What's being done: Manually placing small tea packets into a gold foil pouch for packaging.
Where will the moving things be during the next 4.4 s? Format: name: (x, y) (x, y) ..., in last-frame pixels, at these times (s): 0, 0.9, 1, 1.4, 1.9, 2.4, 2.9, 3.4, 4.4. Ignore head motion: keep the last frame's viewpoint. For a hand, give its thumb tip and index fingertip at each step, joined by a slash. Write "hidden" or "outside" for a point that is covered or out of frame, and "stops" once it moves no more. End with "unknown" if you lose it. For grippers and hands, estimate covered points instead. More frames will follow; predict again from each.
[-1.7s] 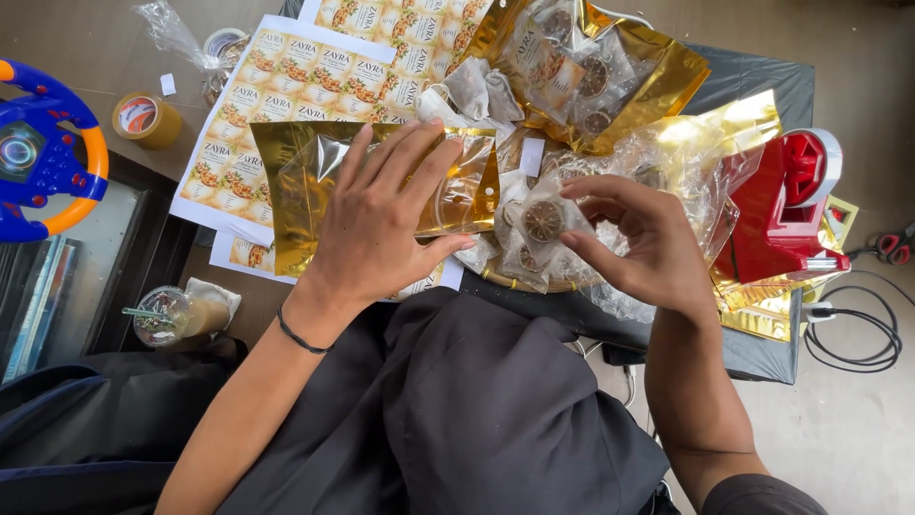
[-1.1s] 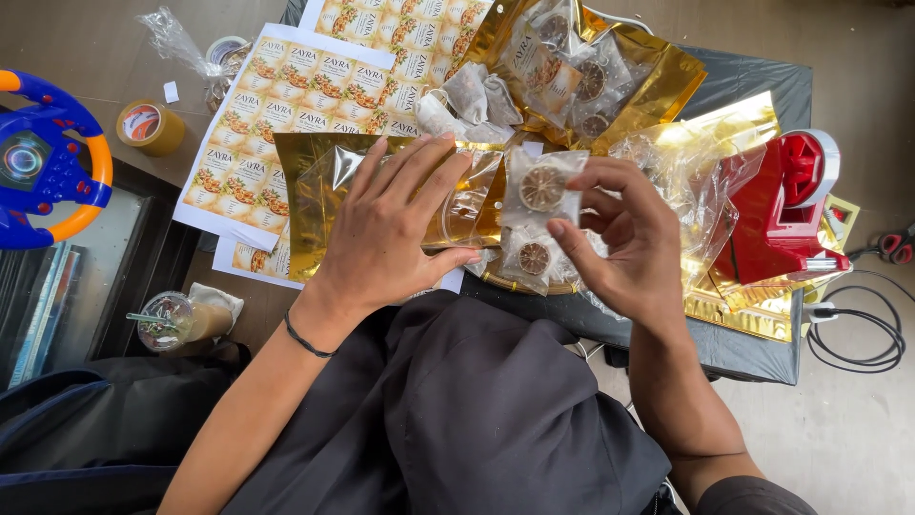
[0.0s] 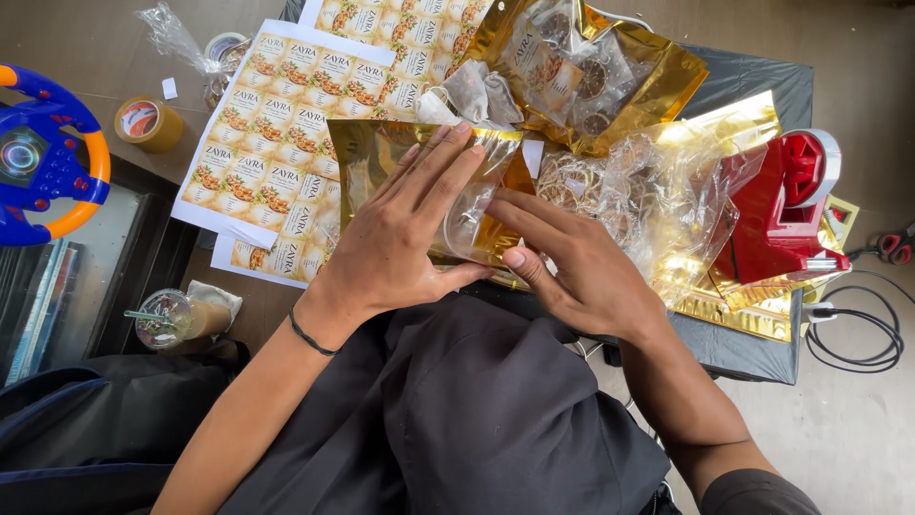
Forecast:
gold foil pouch with clear front: (426, 193) (445, 197) (448, 194) (440, 194) (443, 195) (431, 205) (438, 218) (441, 235) (435, 254)
tea packet with citrus slice: (533, 258) (533, 258) (534, 257) (578, 249) (506, 215) (464, 202) hidden hidden hidden
left hand: (503, 267)/(483, 151) (495, 275)/(480, 156) (495, 276)/(481, 157) (489, 275)/(467, 154) (501, 281)/(484, 162) (485, 279)/(474, 152) (475, 288)/(475, 157) (481, 308)/(486, 168) (469, 309)/(463, 172)
right hand: (506, 255)/(484, 205) (548, 268)/(543, 223) (535, 287)/(536, 238) (584, 284)/(600, 230) (514, 260)/(508, 224) (519, 235)/(485, 195) (546, 259)/(491, 231) (490, 285)/(473, 253) (547, 241)/(473, 239)

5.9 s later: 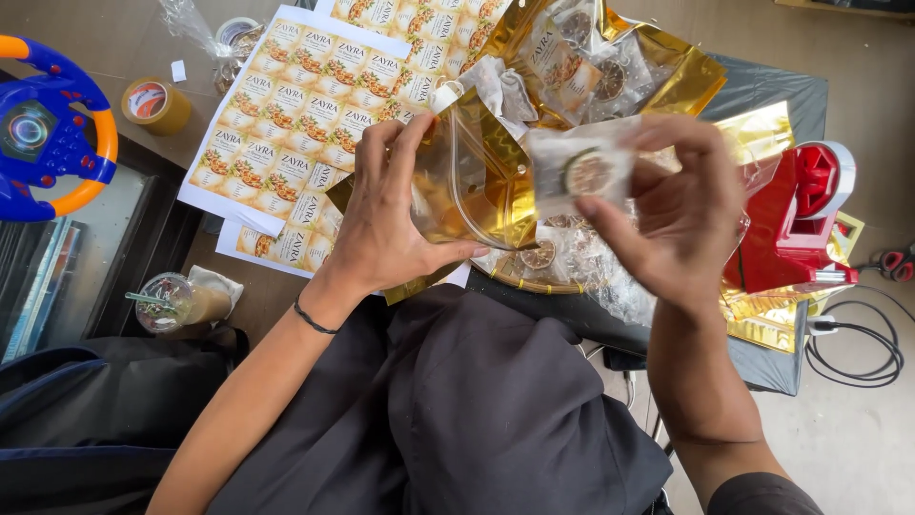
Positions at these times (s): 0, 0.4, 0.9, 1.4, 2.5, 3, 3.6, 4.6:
gold foil pouch with clear front: (446, 193) (443, 200) (445, 221) (448, 229) (436, 239) (433, 241) (433, 220) (423, 187)
tea packet with citrus slice: (585, 173) (493, 212) (475, 217) (459, 236) (454, 247) hidden hidden hidden
left hand: (487, 251)/(431, 116) (498, 274)/(453, 128) (494, 296)/(468, 139) (493, 303)/(479, 149) (491, 302)/(485, 166) (493, 303)/(485, 169) (484, 280)/(462, 148) (470, 226)/(404, 109)
right hand: (582, 193)/(626, 150) (497, 228)/(506, 204) (516, 235)/(484, 200) (510, 266)/(470, 235) (488, 268)/(484, 270) (488, 273)/(463, 265) (511, 257)/(475, 237) (524, 216)/(510, 210)

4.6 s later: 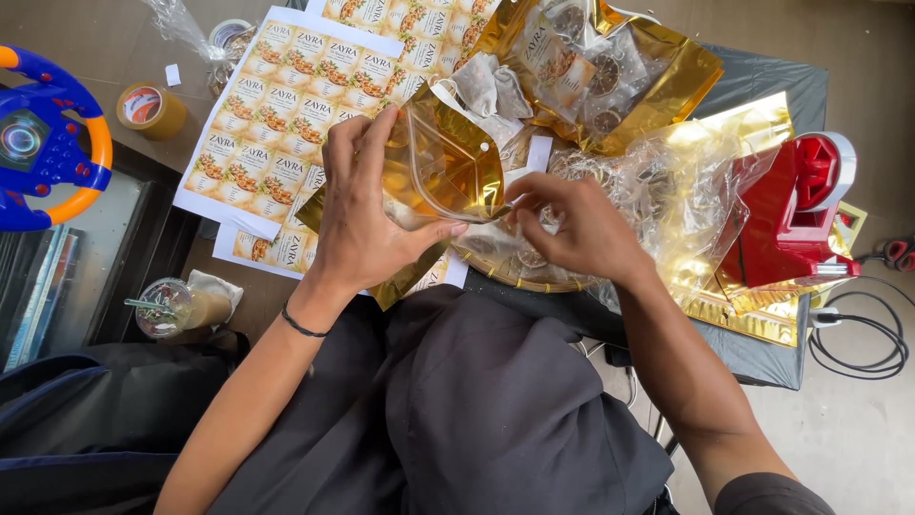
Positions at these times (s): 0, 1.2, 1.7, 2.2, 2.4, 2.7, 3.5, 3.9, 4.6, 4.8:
gold foil pouch with clear front: (417, 186) (433, 218) (439, 234) (441, 239) (444, 238) (444, 241) (450, 242) (446, 249) stops
tea packet with citrus slice: (532, 253) (527, 193) (456, 227) (447, 235) (448, 238) (450, 241) (433, 251) stops
left hand: (466, 224)/(396, 108) (482, 274)/(451, 142) (485, 285)/(463, 148) (488, 289)/(476, 161) (490, 296)/(484, 174) (492, 300)/(486, 180) (445, 320)/(447, 178) (446, 307)/(453, 175) (453, 298)/(467, 181) (455, 296)/(468, 180)
right hand: (521, 214)/(506, 208) (553, 200)/(553, 195) (519, 254)/(476, 221) (526, 320)/(485, 269) (511, 327)/(486, 290) (498, 324)/(495, 293) (500, 263)/(470, 263) (507, 301)/(469, 276) (509, 318)/(460, 281) (512, 315)/(456, 280)

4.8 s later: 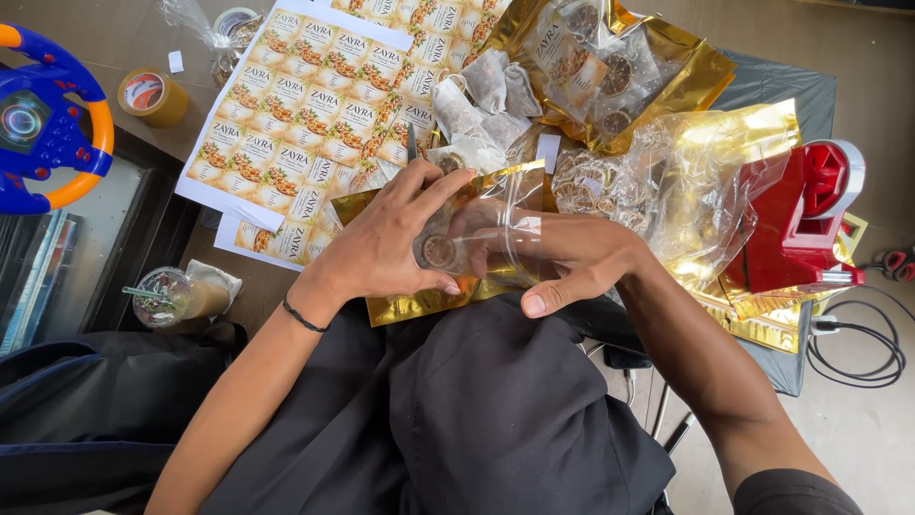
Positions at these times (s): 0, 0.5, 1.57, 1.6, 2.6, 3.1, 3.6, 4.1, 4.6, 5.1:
gold foil pouch with clear front: (446, 242) (446, 239) (409, 197) (408, 195) (415, 198) (412, 199) (414, 211) (410, 221) (411, 223) (409, 200)
tea packet with citrus slice: hidden hidden (533, 248) (533, 248) (569, 208) (493, 198) (458, 226) (441, 235) (450, 235) hidden
left hand: (459, 292)/(476, 176) (459, 290)/(475, 170) (476, 251)/(445, 138) (473, 250)/(442, 136) (479, 258)/(444, 131) (476, 263)/(447, 137) (484, 280)/(465, 151) (483, 285)/(472, 162) (477, 283)/(470, 164) (467, 242)/(427, 128)
right hand: (521, 312)/(464, 276) (518, 285)/(468, 231) (497, 225)/(476, 207) (515, 212)/(496, 201) (588, 207)/(590, 188) (496, 212)/(523, 176) (486, 227)/(475, 203) (479, 230)/(474, 220) (490, 246)/(497, 256) (507, 194)/(497, 170)

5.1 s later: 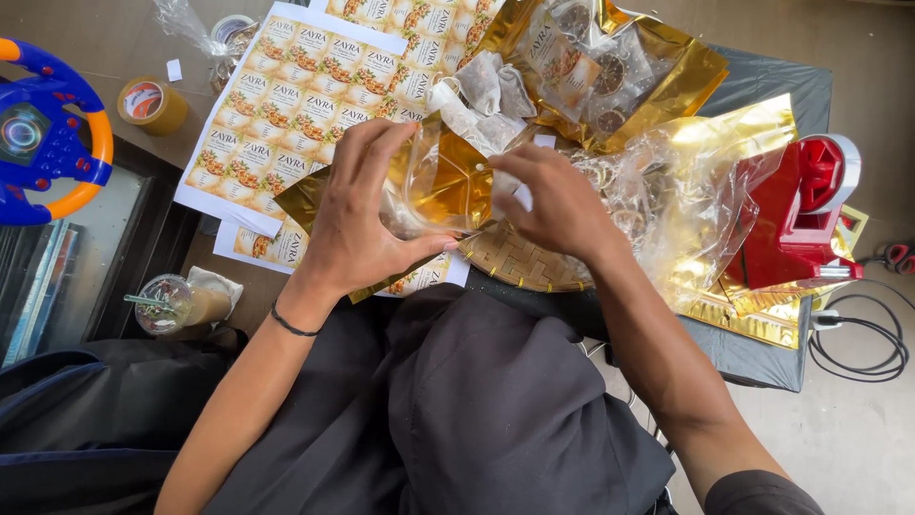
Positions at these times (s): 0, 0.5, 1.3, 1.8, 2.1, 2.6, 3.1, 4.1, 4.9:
gold foil pouch with clear front: (400, 203) (396, 203) (399, 207) (397, 222) (395, 224) (405, 235) (408, 240) (397, 220) (394, 225)
tea packet with citrus slice: hidden (498, 234) (541, 188) (485, 209) (477, 209) (457, 230) (438, 235) (413, 219) hidden
left hand: (460, 243)/(415, 130) (457, 239)/(411, 131) (459, 254)/(419, 137) (468, 276)/(443, 153) (469, 277)/(446, 155) (473, 293)/(458, 167) (474, 292)/(459, 168) (457, 246)/(417, 142) (464, 263)/(429, 149)
right hand: (499, 194)/(489, 170) (470, 251)/(507, 238) (567, 174)/(565, 150) (519, 193)/(506, 182) (507, 221)/(497, 187) (469, 237)/(480, 231) (495, 267)/(452, 228) (488, 204)/(484, 166) (551, 160)/(553, 140)

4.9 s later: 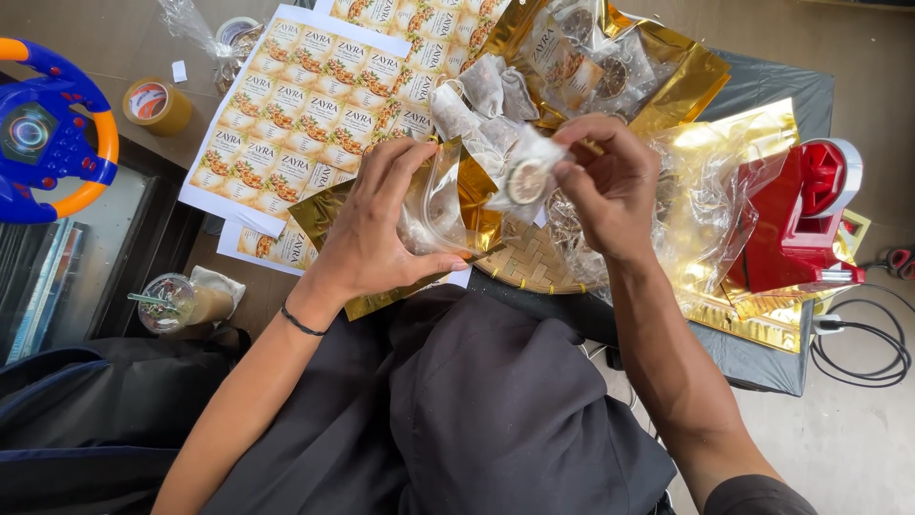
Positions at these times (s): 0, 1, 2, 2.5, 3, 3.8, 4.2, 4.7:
tea packet with citrus slice: (526, 179) (446, 224) (442, 228) (438, 232) (438, 232) hidden hidden hidden
tea packet with citrus slice: hidden hidden hidden hidden hidden hidden (527, 170) (500, 183)
left hand: (468, 263)/(436, 150) (472, 276)/(446, 157) (478, 277)/(453, 160) (481, 277)/(458, 167) (481, 271)/(459, 165) (459, 237)/(406, 134) (460, 237)/(408, 133) (470, 255)/(434, 148)
right hand: (556, 162)/(558, 142) (490, 227)/(462, 200) (492, 261)/(453, 211) (480, 272)/(448, 244) (484, 259)/(436, 225) (485, 223)/(485, 178) (532, 174)/(540, 150) (510, 195)/(543, 158)

